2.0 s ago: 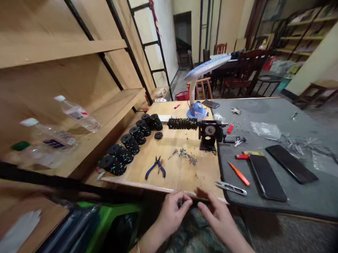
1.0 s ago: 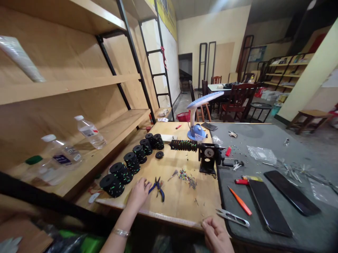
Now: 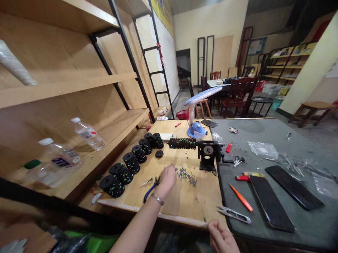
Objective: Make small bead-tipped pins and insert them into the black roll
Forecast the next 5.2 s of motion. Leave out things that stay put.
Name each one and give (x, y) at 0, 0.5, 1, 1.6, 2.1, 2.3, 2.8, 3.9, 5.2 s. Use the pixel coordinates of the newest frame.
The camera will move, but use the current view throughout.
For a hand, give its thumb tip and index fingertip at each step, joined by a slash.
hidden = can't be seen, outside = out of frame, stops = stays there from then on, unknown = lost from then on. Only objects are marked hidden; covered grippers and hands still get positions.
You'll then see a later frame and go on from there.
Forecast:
small bundle of bead-tipped pins: (176, 170) (192, 221) (191, 228) (192, 229) (185, 230) (185, 230) (185, 230) (189, 237) (182, 223)
thin line with small beads: (199, 202) (197, 202) (199, 213) (199, 216) (194, 232) (193, 233) (193, 233) (197, 232) (193, 232)
left hand: (173, 171)/(176, 171) (195, 222)/(192, 223) (197, 231)/(191, 238) (198, 232)/(194, 234) (194, 231)/(190, 238) (194, 231)/(190, 238) (194, 232)/(190, 237) (195, 239)/(193, 243) (192, 221)/(191, 224)
right hand: (211, 224)/(211, 232) (199, 218)/(200, 227) (194, 227)/(196, 235) (196, 227)/(197, 235) (195, 230)/(197, 243) (194, 231)/(196, 247) (194, 232)/(196, 247) (199, 225)/(201, 236) (194, 232)/(199, 245)

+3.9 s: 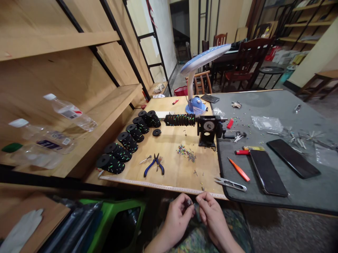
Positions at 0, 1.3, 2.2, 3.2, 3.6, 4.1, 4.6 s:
small bundle of bead-tipped pins: (189, 203) (181, 193) (181, 159) stops
thin line with small beads: (195, 200) (192, 200) (196, 192) (173, 182) (162, 187) (159, 194) (163, 190)
left hand: (194, 205)/(192, 208) (191, 192)/(190, 194) (195, 193)/(194, 191) (154, 178)/(153, 183) (158, 184)/(160, 191) (159, 190)/(161, 198) (161, 190)/(164, 187)
right hand: (198, 195)/(199, 202) (193, 201)/(197, 209) (197, 193)/(198, 200) (191, 181)/(190, 185) (177, 187)/(172, 177) (156, 198)/(161, 198) (161, 192)/(168, 197)

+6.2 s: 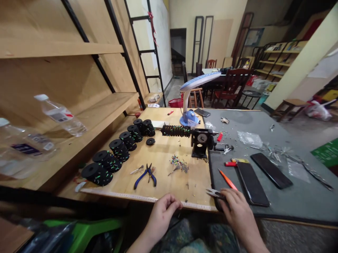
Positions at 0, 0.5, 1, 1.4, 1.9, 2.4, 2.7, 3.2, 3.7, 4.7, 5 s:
silver thread snips: (217, 194) (216, 191) (200, 197) (201, 200) (194, 206) (202, 220) (208, 229) (210, 191) (222, 194) stops
thin line with small beads: (183, 202) (188, 205) (191, 205) (192, 204) (192, 205) (201, 220) (204, 224) (184, 206) (166, 203) (151, 200) (151, 197)
left hand: (181, 199)/(180, 207) (188, 200)/(187, 206) (191, 207)/(189, 211) (189, 203)/(187, 208) (192, 205)/(189, 209) (198, 220)/(200, 226) (201, 223)/(203, 229) (183, 204)/(182, 209) (160, 201)/(162, 204) (144, 216)/(150, 210) (146, 213)/(149, 202)
right hand: (221, 199)/(219, 194) (215, 195)/(218, 196) (193, 198)/(195, 205) (202, 200)/(198, 203) (194, 209)/(194, 218) (206, 224)/(207, 239) (212, 234)/(214, 249) (210, 194)/(208, 187) (168, 205)/(172, 213) (154, 197)/(156, 202) (154, 196)/(155, 201)

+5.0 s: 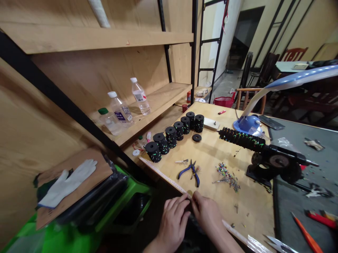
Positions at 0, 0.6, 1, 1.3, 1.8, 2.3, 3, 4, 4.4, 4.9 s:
thin line with small beads: (191, 197) (197, 203) (204, 208) (206, 210) (206, 210) (207, 210) (208, 211) (229, 228) stops
left hand: (186, 212)/(191, 203) (187, 212)/(194, 198) (188, 213)/(193, 200) (189, 213)/(193, 199) (189, 212)/(193, 200) (190, 212)/(193, 199) (189, 213)/(192, 199) (224, 237)/(231, 230) (226, 233)/(231, 237) (223, 230)/(228, 233)
right hand: (194, 198)/(193, 203) (208, 209)/(207, 215) (222, 221)/(219, 227) (225, 220)/(222, 225) (226, 223)/(223, 228) (229, 224)/(226, 229) (231, 224)/(227, 228) (232, 231)/(232, 238) (234, 234)/(236, 243) (236, 234)/(241, 244)

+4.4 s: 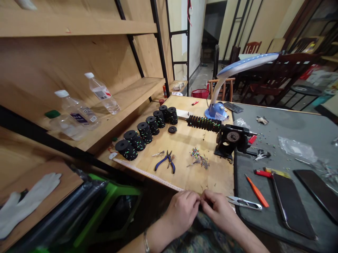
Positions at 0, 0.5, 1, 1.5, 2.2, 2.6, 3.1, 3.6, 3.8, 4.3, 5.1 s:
thin line with small beads: (201, 198) (199, 198) (198, 198) (198, 197) (197, 196) (197, 189) (194, 179) (194, 176) (200, 179) (200, 177) (204, 173)
left hand: (196, 202)/(200, 205) (193, 201)/(197, 203) (191, 199)/(195, 202) (192, 202)/(195, 202) (191, 198)/(193, 200) (186, 188)/(185, 193) (182, 185)/(183, 189) (197, 185)/(197, 178) (200, 183)/(202, 186) (198, 174)/(195, 178) (196, 178)/(200, 185)
right hand: (203, 202)/(204, 208) (204, 201)/(207, 207) (203, 199)/(204, 205) (203, 199)/(203, 205) (203, 198)/(201, 203) (214, 197)/(211, 200) (216, 187)/(199, 171) (204, 182)/(185, 163) (207, 180)/(187, 160) (207, 176)/(206, 182) (210, 167)/(219, 174)

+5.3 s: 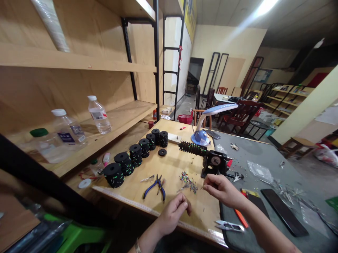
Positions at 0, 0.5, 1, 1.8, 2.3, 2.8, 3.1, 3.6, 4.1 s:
left hand: (187, 201)/(189, 210) (203, 194)/(199, 199) (193, 203)/(192, 209) (198, 197)/(196, 203) (192, 203)/(191, 207) (204, 195)/(201, 203) (197, 199)/(197, 205) (193, 202)/(195, 199) (201, 197)/(199, 203)
right hand: (202, 185)/(209, 192) (201, 193)/(209, 198) (204, 189)/(211, 195) (204, 193)/(210, 197) (204, 192)/(209, 196) (204, 194)/(208, 199) (203, 190)/(209, 195) (201, 192)/(205, 198) (204, 190)/(205, 195)

